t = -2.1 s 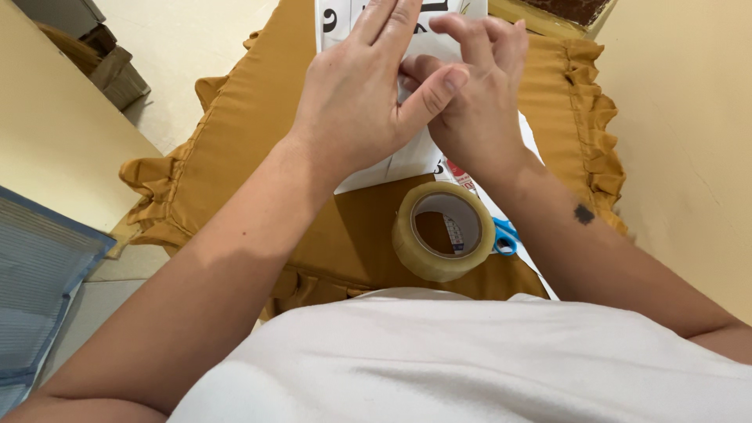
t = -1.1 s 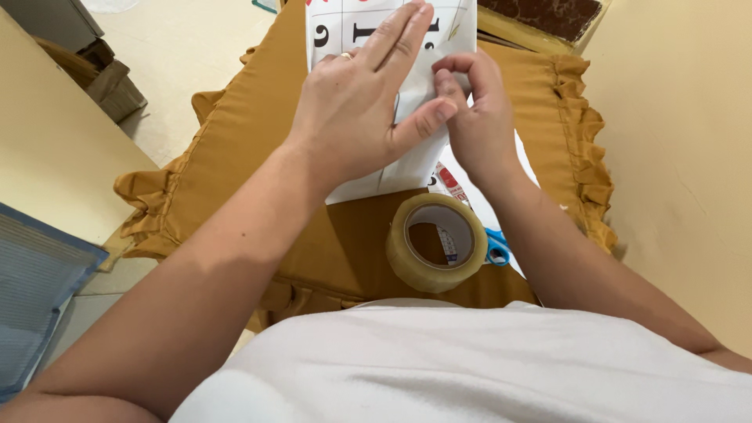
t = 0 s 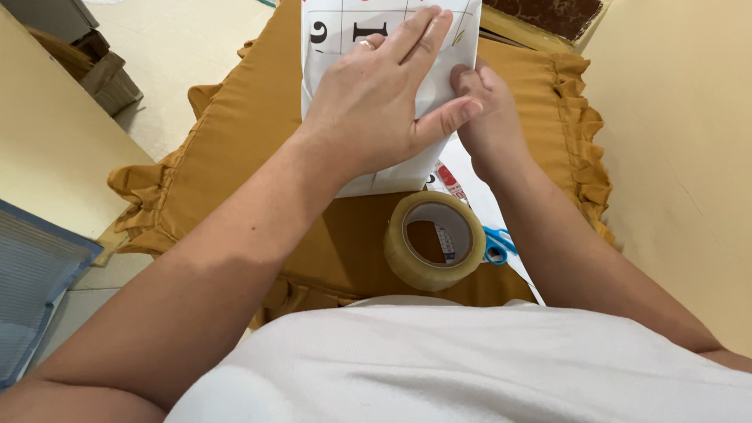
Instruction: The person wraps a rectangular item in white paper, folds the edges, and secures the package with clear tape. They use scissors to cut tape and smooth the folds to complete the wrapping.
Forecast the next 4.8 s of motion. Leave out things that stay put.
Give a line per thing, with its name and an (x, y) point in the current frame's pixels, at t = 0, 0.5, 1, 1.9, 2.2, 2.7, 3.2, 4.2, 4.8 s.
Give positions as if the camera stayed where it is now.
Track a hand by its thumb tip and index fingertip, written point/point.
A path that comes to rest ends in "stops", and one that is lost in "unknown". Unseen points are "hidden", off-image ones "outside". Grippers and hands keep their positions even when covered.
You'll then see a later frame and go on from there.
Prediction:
box wrapped in white calendar paper: (383, 89) (380, 88) (383, 87) (337, 93) (327, 118) (339, 120) (321, 118) (316, 158) (300, 152)
left hand: (472, 108)/(439, 13) (475, 110)/(438, 15) (466, 104)/(434, 8) (329, 90)/(290, 48) (319, 106)/(282, 76) (313, 104)/(299, 69) (375, 139)/(347, 102) (332, 125)/(334, 109) (350, 132)/(360, 139)
right hand: (460, 72)/(443, 74) (453, 64)/(444, 40) (473, 86)/(443, 48) (371, 114)/(367, 119) (356, 134)/(351, 144) (353, 172)/(334, 188) (395, 84)/(394, 74) (356, 167)/(360, 161) (327, 210)/(322, 197)

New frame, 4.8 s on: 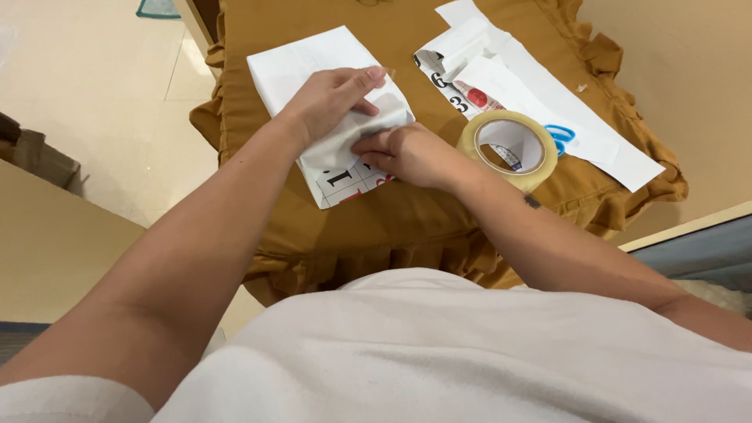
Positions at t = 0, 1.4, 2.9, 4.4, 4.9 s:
box wrapped in white calendar paper: (329, 112) (343, 99) stops
small strip of clear tape: (388, 74) (385, 59) hidden hidden hidden
left hand: (378, 70)/(378, 85) (376, 57)/(392, 87) (365, 43)/(388, 70) (368, 47)/(390, 71) (369, 48)/(390, 72)
right hand: (368, 161)/(357, 152) (350, 167)/(340, 162) (334, 171)/(330, 177) (328, 188)/(328, 176) (351, 166)/(334, 150)

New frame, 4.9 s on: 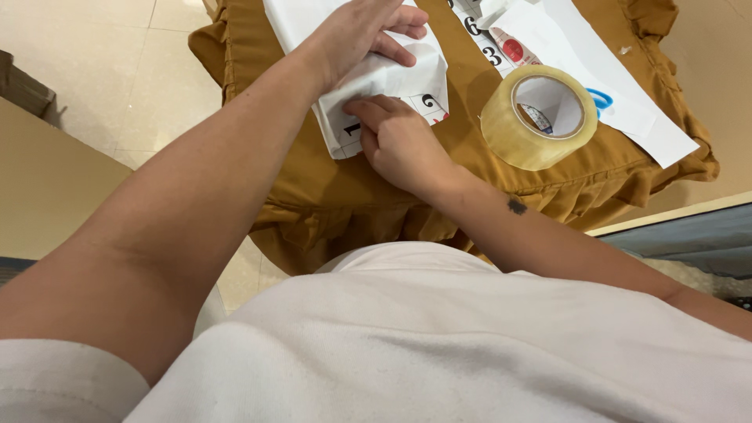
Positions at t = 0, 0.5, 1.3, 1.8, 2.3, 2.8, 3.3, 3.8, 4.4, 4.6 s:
right hand: (365, 128)/(348, 109) (355, 129)/(338, 115) (334, 132)/(327, 125) (331, 129)/(322, 117) (378, 113)/(367, 101) (392, 107)/(391, 98) (422, 84)/(434, 39) (428, 87)/(437, 42) (429, 88)/(425, 51) (429, 87)/(426, 54)

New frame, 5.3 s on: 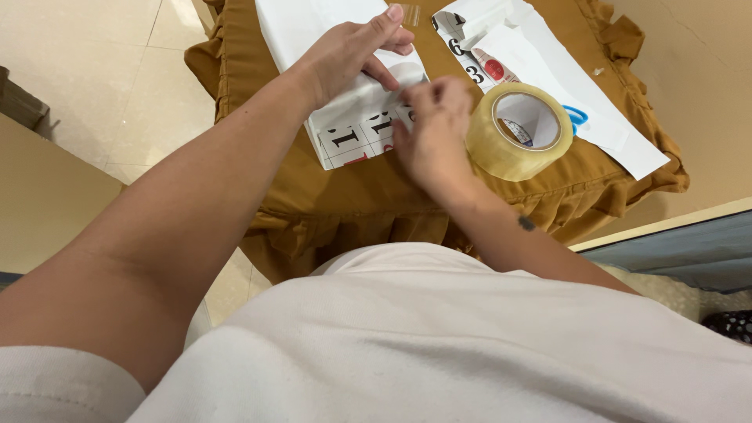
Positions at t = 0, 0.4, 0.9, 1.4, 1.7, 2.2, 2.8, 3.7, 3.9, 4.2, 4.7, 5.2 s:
box wrapped in white calendar paper: (343, 61) (344, 63) (344, 65) (344, 63) (343, 68) (350, 65) (368, 80) (355, 83) stops
small strip of clear tape: (410, 14) (410, 15) (408, 13) (410, 15) (409, 19) (399, 18) (393, 69) (384, 143) (385, 149) (388, 156) (384, 150) (418, 146)
left hand: (391, 10)/(405, 40) (393, 10)/(406, 44) (390, 10)/(404, 43) (393, 12)/(408, 46) (392, 16)/(405, 49) (383, 12)/(402, 59) (344, 69)/(378, 82) (315, 118)/(385, 132) (314, 124)/(382, 137) (318, 135)/(385, 145) (348, 141)/(373, 156) (388, 131)/(380, 126)
right hand: (399, 127)/(407, 97) (365, 132)/(357, 122) (355, 144)/(348, 132) (321, 166)/(318, 154) (326, 181)/(323, 167) (326, 186)/(318, 170) (391, 167)/(383, 153) (398, 137)/(387, 140) (396, 144)/(395, 144) (405, 154)/(403, 156) (414, 156)/(410, 151) (423, 146)/(420, 134)

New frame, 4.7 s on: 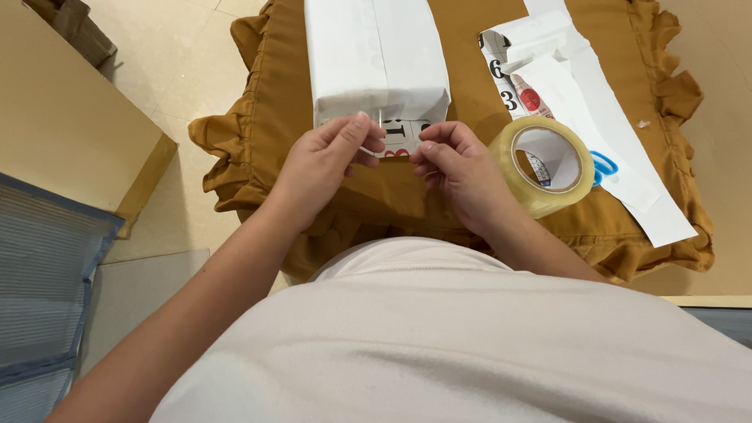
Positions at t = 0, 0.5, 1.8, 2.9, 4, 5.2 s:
box wrapped in white calendar paper: (376, 56) (371, 52) (357, 46) stops
small strip of clear tape: (397, 132) (434, 134) (423, 129) hidden (390, 151) (397, 149)
left hand: (359, 115)/(385, 136) (402, 110)/(396, 106) (420, 119)/(395, 106) (421, 116)/(409, 97) (420, 121)/(411, 106) (422, 129)/(413, 107)
right hand: (428, 144)/(425, 138) (439, 134)/(438, 122) (428, 126)/(424, 105) (426, 105)/(427, 77) (406, 151)/(403, 128) (400, 150)/(416, 125)

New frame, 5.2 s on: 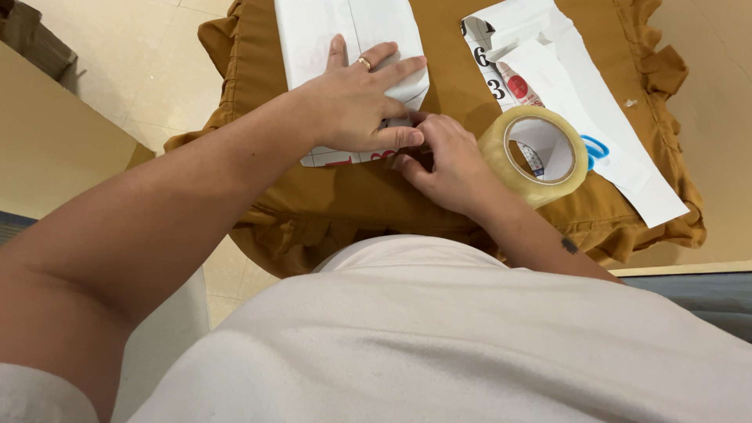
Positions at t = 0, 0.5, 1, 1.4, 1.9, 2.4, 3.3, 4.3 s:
box wrapped in white calendar paper: (351, 68) (352, 70) (352, 73) (347, 74) (348, 73) (347, 76) (365, 70) (368, 70)
small strip of clear tape: (395, 162) (387, 174) (373, 187) (378, 189) hidden hidden (440, 113) (435, 121)
left hand: (420, 143)/(410, 119) (417, 145)/(396, 117) (417, 136)/(399, 114) (406, 147)/(384, 130) (400, 149)/(366, 132) (389, 167)/(366, 141) (418, 170)/(390, 146) (412, 168)/(396, 138)
right hand: (398, 163)/(413, 137) (394, 177)/(397, 135) (381, 190)/(383, 133) (382, 186)/(381, 143) (394, 146)/(407, 125) (400, 116)/(407, 113) (454, 112)/(447, 127) (442, 124)/(440, 120)

